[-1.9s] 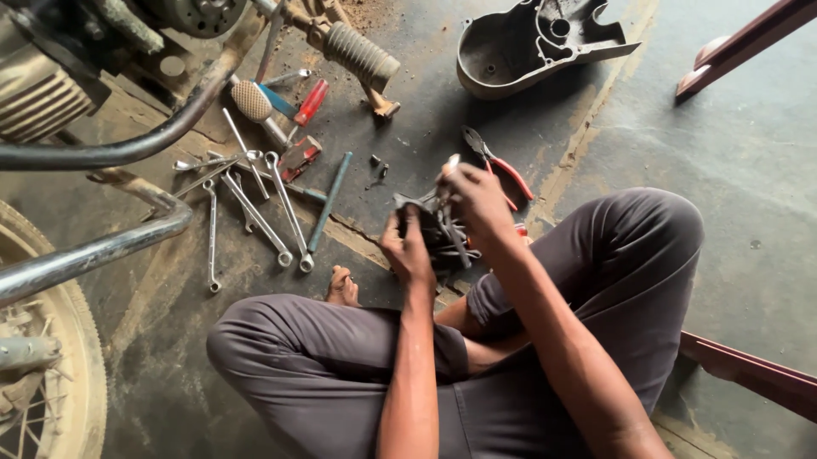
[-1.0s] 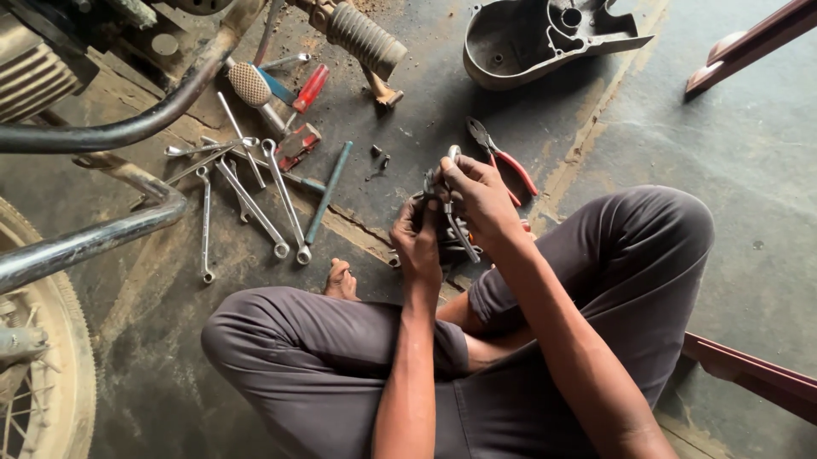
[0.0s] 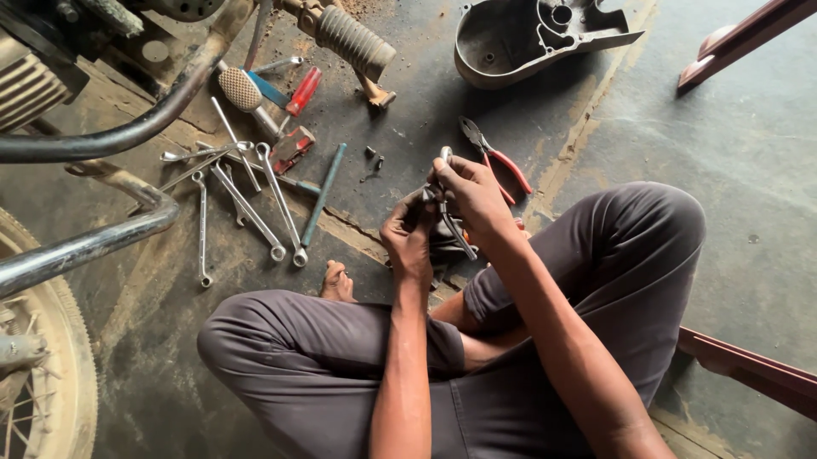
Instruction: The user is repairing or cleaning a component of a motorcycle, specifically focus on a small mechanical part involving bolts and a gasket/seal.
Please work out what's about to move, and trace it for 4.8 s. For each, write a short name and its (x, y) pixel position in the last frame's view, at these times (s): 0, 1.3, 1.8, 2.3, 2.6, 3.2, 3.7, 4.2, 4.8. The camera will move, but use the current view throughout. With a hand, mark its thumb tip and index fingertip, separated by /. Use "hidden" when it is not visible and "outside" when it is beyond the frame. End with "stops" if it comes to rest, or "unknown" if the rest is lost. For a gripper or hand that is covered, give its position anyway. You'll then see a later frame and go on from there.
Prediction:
curved chrome metal pipe: (444, 204) (448, 207) (442, 207) (455, 203) (457, 198) (439, 202) (451, 209) (429, 218) (440, 228)
dark grey cloth rag: (437, 232) (436, 228) (436, 227) (438, 222) (440, 218) (441, 232) (424, 199) (424, 210) (422, 214)
left hand: (431, 202)/(429, 190) (433, 214)/(432, 202) (423, 204)/(436, 203) (434, 206)/(433, 198) (435, 210)/(433, 203) (431, 206)/(430, 207) (421, 192)/(423, 178) (418, 194)/(419, 185) (415, 202)/(419, 195)
right hand: (438, 162)/(434, 176) (437, 168)/(435, 184) (432, 169)/(431, 188) (451, 157)/(444, 176) (458, 151)/(450, 169) (429, 177)/(435, 199) (477, 174)/(464, 180) (451, 187)/(443, 195) (482, 185)/(465, 199)

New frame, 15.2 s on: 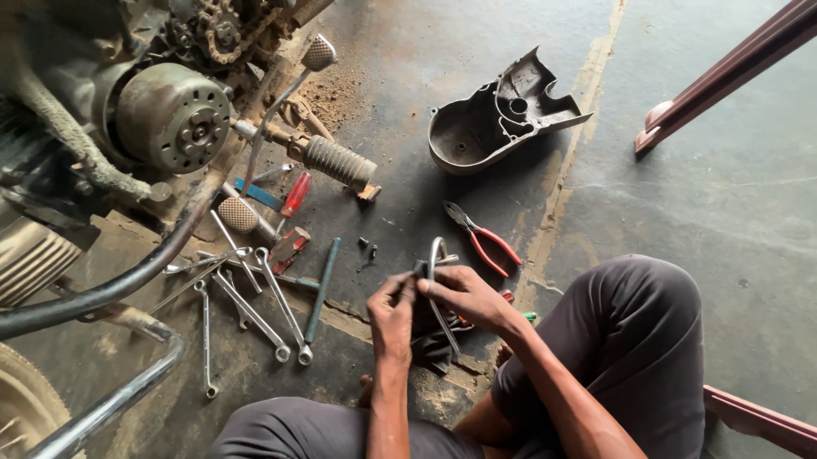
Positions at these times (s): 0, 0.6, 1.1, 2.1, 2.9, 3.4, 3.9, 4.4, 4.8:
curved chrome metal pipe: (431, 291) (431, 281) (471, 247) (428, 289) (436, 281) (436, 274) (440, 272) (434, 277) (432, 284)
dark grey cloth rag: (426, 329) (431, 328) (425, 315) (430, 332) (431, 330) (430, 326) (424, 312) (428, 326) (430, 328)
left hand: (412, 278)/(417, 273) (413, 276)/(410, 279) (397, 281)/(396, 275) (403, 275)/(408, 295) (418, 284)/(416, 275) (406, 279)/(419, 280) (397, 287)/(405, 264) (415, 282)/(409, 265) (413, 276)/(407, 285)
right hand: (423, 285)/(417, 290) (424, 289)/(414, 281) (461, 249)/(463, 260) (423, 293)/(419, 284) (429, 288)/(426, 282) (429, 283)/(430, 286) (435, 269)/(439, 279) (429, 274)/(433, 282) (423, 284)/(421, 285)

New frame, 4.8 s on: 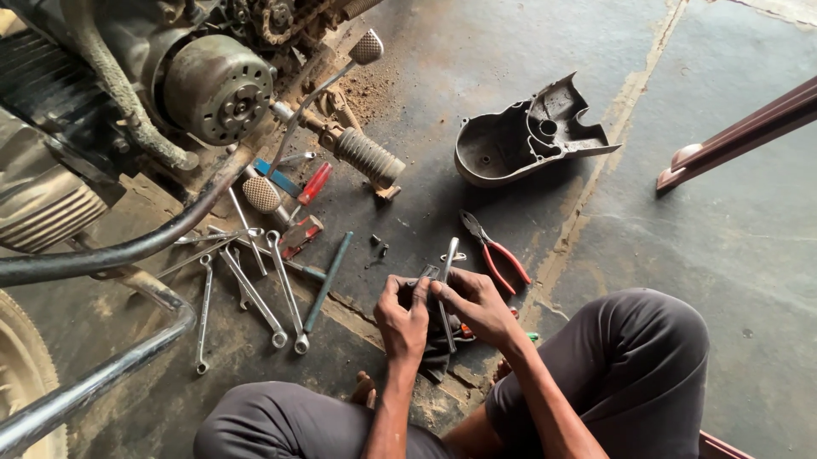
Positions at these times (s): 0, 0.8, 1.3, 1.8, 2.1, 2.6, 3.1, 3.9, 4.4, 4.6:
curved chrome metal pipe: (443, 288) (458, 278) (442, 288) (447, 289) (444, 285) (435, 282) (440, 277) (432, 284) (438, 271) (439, 267)
left hand: (425, 278)/(417, 286) (417, 286)/(417, 279) (428, 284)/(427, 271) (390, 284)/(398, 279) (420, 297)/(422, 276) (422, 282)/(415, 294) (418, 291)/(414, 281) stops
right hand: (435, 287)/(431, 289) (452, 271)/(451, 282) (435, 286)/(440, 295) (437, 284)/(443, 296) (436, 281)/(444, 293) (429, 287)/(433, 294) (435, 278)/(442, 285) (426, 288)/(427, 293) (430, 278)/(436, 283) (432, 273)/(442, 284)

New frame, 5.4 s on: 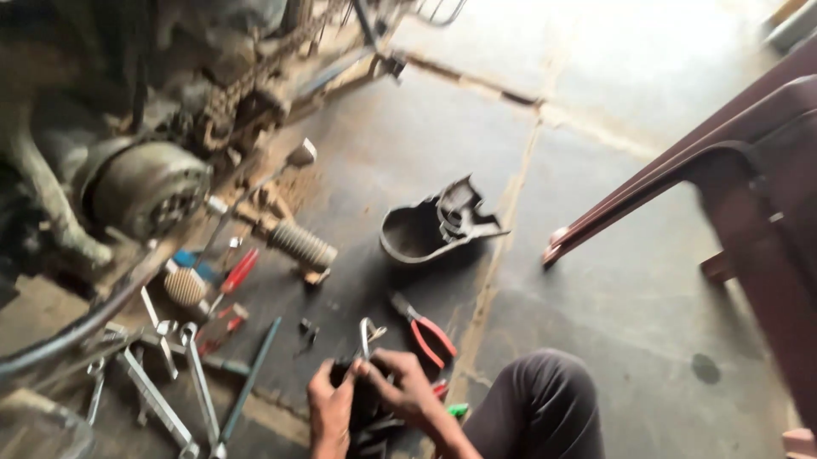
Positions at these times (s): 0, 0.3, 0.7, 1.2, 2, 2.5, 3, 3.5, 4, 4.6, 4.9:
curved chrome metal pipe: (365, 353) (362, 358) (359, 360) (357, 366) (334, 360) (354, 349) (365, 342) (392, 321) (384, 326) (372, 335) (361, 341)
dark grey cloth rag: (365, 405) (362, 406) (362, 407) (354, 396) (352, 389) (352, 384) (359, 387) (368, 391) (375, 397) stops
right hand: (361, 367)/(370, 373) (361, 373)/(368, 381) (360, 367)/(366, 368) (360, 375)/(372, 378) (340, 369)/(343, 374) (361, 360)/(363, 365) (370, 349)/(376, 360) (402, 324)/(398, 355) (394, 329)/(395, 360) (379, 339)/(379, 352) (369, 353)/(371, 362)

